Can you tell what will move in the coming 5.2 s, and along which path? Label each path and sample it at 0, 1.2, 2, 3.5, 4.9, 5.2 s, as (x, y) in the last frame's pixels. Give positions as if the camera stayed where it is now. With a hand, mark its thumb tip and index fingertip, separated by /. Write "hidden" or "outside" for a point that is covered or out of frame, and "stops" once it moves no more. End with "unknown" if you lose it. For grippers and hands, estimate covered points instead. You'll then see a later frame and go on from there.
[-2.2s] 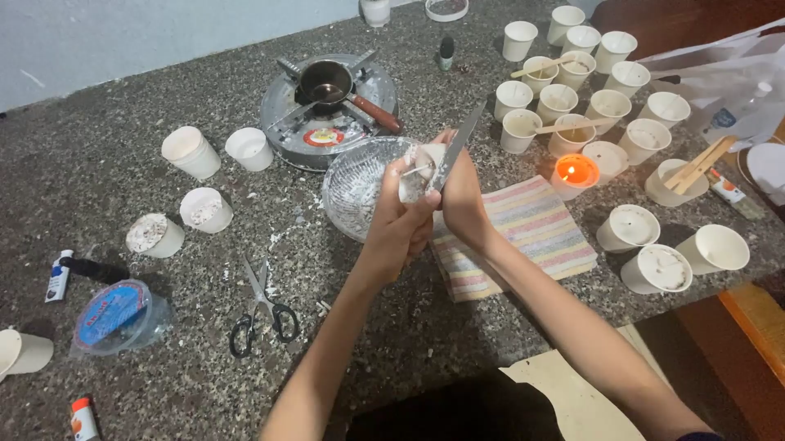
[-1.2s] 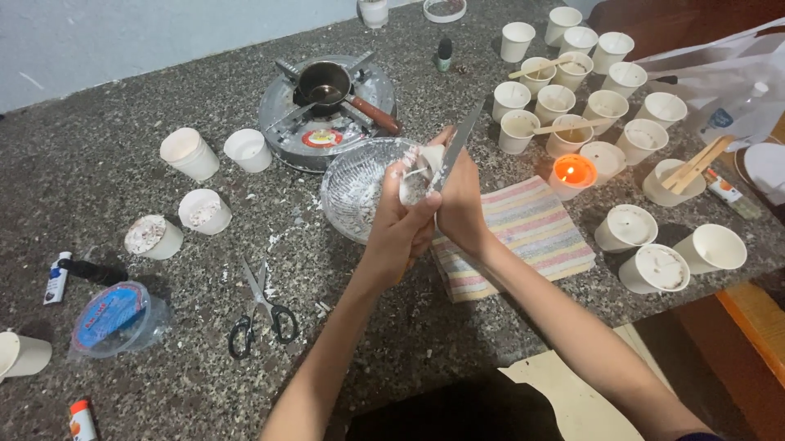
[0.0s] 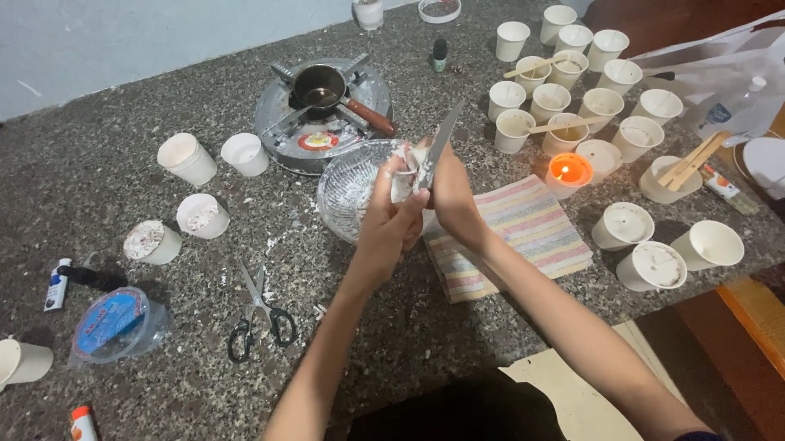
knife with yellow handle: (423, 180) (403, 174) (419, 179) (374, 176) (410, 174) (404, 171)
left hand: (423, 186)/(413, 157) (403, 183)/(408, 160) (416, 184)/(410, 168) (380, 180)/(401, 173) (408, 180)/(397, 144) (402, 180)/(393, 143)
right hand: (437, 140)/(415, 153) (438, 145)/(412, 181) (429, 170)/(430, 150) (395, 126)/(384, 154) (432, 118)/(398, 152) (405, 148)/(407, 154)

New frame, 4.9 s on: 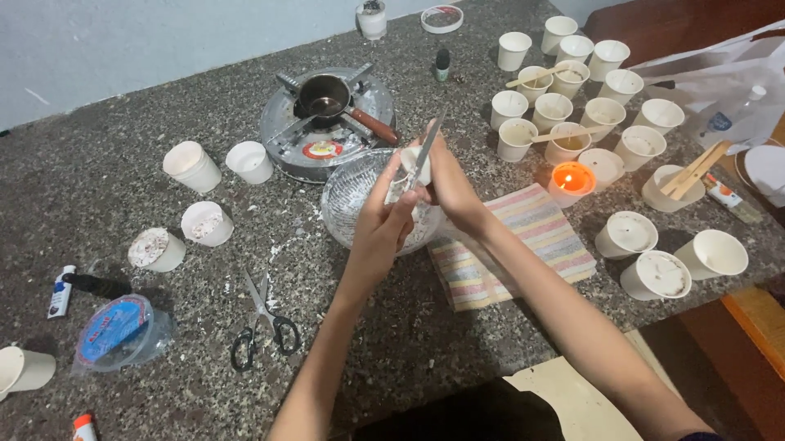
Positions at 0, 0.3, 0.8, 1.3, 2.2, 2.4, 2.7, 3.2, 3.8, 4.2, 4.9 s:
knife with yellow handle: (412, 183) (406, 179) (405, 182) (387, 177) (407, 184) (410, 184) (400, 183) (384, 176) (410, 185) (401, 183) (396, 181)
white wax candle piece: (413, 165) (409, 171) (403, 172) (397, 173) (403, 171) (404, 170) (397, 173) (394, 183) (403, 174) stops
left hand: (410, 189)/(399, 153) (404, 189)/(395, 152) (402, 186)/(401, 154) (385, 181)/(400, 164) (403, 189)/(405, 161) (405, 189)/(404, 158) (394, 185)/(400, 164) (381, 180)/(389, 179) (405, 190)/(406, 163) (400, 186)/(405, 163) (395, 187)/(401, 161)
right hand: (433, 127)/(400, 161) (407, 157)/(409, 162) (424, 144)/(415, 161) (405, 156)/(403, 164) (423, 152)/(412, 159) (428, 146)/(411, 157) (412, 158)/(407, 164) (402, 164)/(397, 173) (425, 155)/(407, 162) (413, 155)/(399, 170) (424, 151)/(407, 168)

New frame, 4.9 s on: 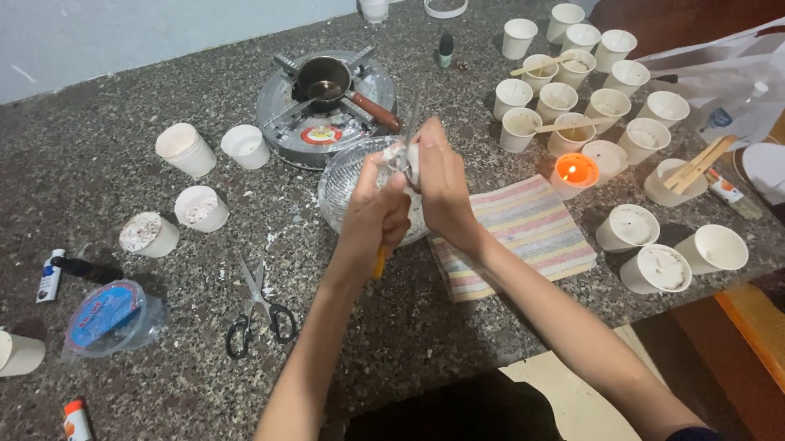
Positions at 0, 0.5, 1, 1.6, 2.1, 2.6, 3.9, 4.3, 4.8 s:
knife with yellow handle: (400, 169) (413, 174) (372, 178) (380, 186) (378, 185) (402, 171) (419, 174) (414, 169) (421, 173)
white wax candle piece: (411, 163) (410, 160) (408, 154) (442, 146) (436, 145) (427, 149) (415, 158) stops
left hand: (400, 175)/(406, 149) (405, 178)/(404, 148) (367, 156)/(405, 158) (393, 192)/(402, 202) (380, 179)/(404, 180) (400, 176)/(391, 148) (412, 178)/(410, 137) (410, 177)/(411, 143) (415, 180)/(408, 144)
right hand: (430, 138)/(411, 156) (431, 139)/(415, 151) (420, 132)/(395, 137) (464, 112)/(418, 143) (438, 111)/(413, 143) (436, 113)/(403, 151) (398, 166)/(406, 159) (403, 174)/(402, 170) (397, 174)/(407, 161)

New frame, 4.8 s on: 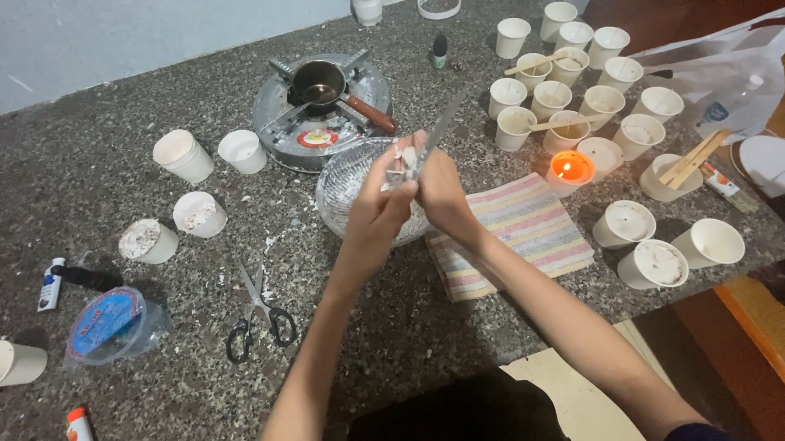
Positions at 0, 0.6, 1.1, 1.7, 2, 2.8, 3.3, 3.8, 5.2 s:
left hand: (408, 182)/(402, 146) (402, 176)/(406, 159) (417, 180)/(414, 150) (412, 181)/(412, 156) (405, 175)/(407, 167) (421, 185)/(414, 145) (405, 176)/(409, 164) (409, 180)/(412, 153) (410, 176)/(409, 139)
right hand: (392, 176)/(402, 162) (408, 180)/(412, 185) (416, 154)/(399, 160) (414, 162)/(410, 163) (413, 171)/(413, 182) (430, 133)/(390, 165) (403, 170)/(414, 180) (400, 168)/(407, 168) (419, 139)/(396, 146)

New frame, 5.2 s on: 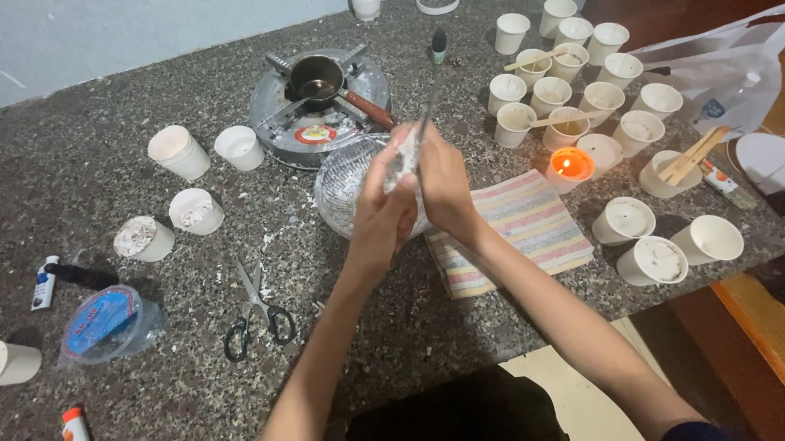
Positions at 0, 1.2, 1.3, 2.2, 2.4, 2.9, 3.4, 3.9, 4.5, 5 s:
knife with yellow handle: (413, 168) (426, 176) (427, 176) (423, 173) (426, 176) (416, 171) (397, 165) (416, 171) (397, 163) (430, 178)
white wax candle piece: (408, 153) (421, 153) (422, 153) (418, 154) (423, 153) (412, 162) (400, 165) (411, 161) (401, 167) (425, 148)
left hand: (410, 172)/(408, 134) (425, 179)/(420, 134) (429, 177)/(422, 126) (420, 178)/(416, 133) (426, 182)/(416, 135) (417, 176)/(416, 143) (392, 169)/(407, 162) (414, 175)/(421, 153) (392, 169)/(400, 163) (429, 186)/(411, 135)
right hand: (419, 134)/(395, 142) (439, 142)/(402, 154) (439, 142)/(406, 157) (430, 140)/(407, 161) (436, 139)/(413, 154) (416, 159)/(416, 174) (408, 150)/(397, 164) (425, 145)/(416, 164) (412, 144)/(401, 169) (449, 105)/(413, 141)

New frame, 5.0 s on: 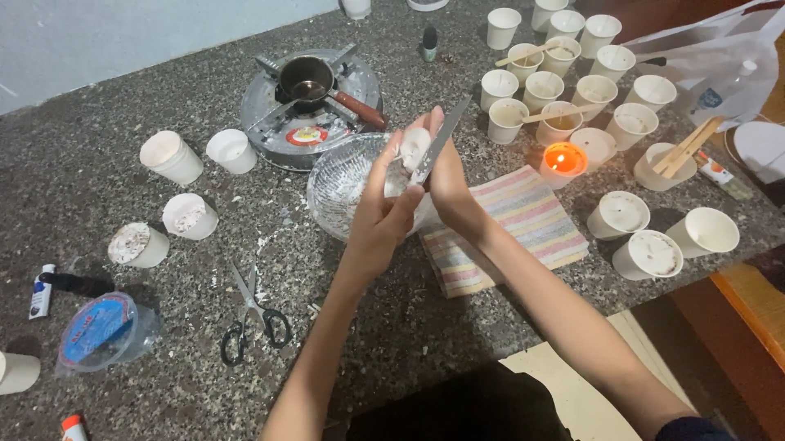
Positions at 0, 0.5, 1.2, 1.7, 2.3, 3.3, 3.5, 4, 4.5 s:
knife with yellow handle: (418, 178) (400, 170) (405, 172) (413, 176) (398, 171) (360, 177) (369, 175) (377, 164) (387, 162)
white wax candle piece: (415, 147) (400, 162) (407, 165) (422, 151) (423, 150) (393, 147) (391, 152) (397, 148) (404, 148)
left hand: (417, 185)/(399, 135) (394, 174)/(398, 153) (402, 181)/(398, 164) (412, 181)/(406, 138) (395, 174)/(405, 137) (353, 161)/(374, 153) (367, 163)/(381, 148) (376, 171)/(376, 142) (387, 173)/(385, 141)
right hand: (436, 103)/(402, 140) (409, 134)/(393, 148) (406, 121)/(384, 156) (417, 107)/(406, 151) (426, 104)/(402, 152) (377, 163)/(377, 131) (383, 176)/(375, 134) (381, 173)/(387, 142) (406, 124)/(390, 143)

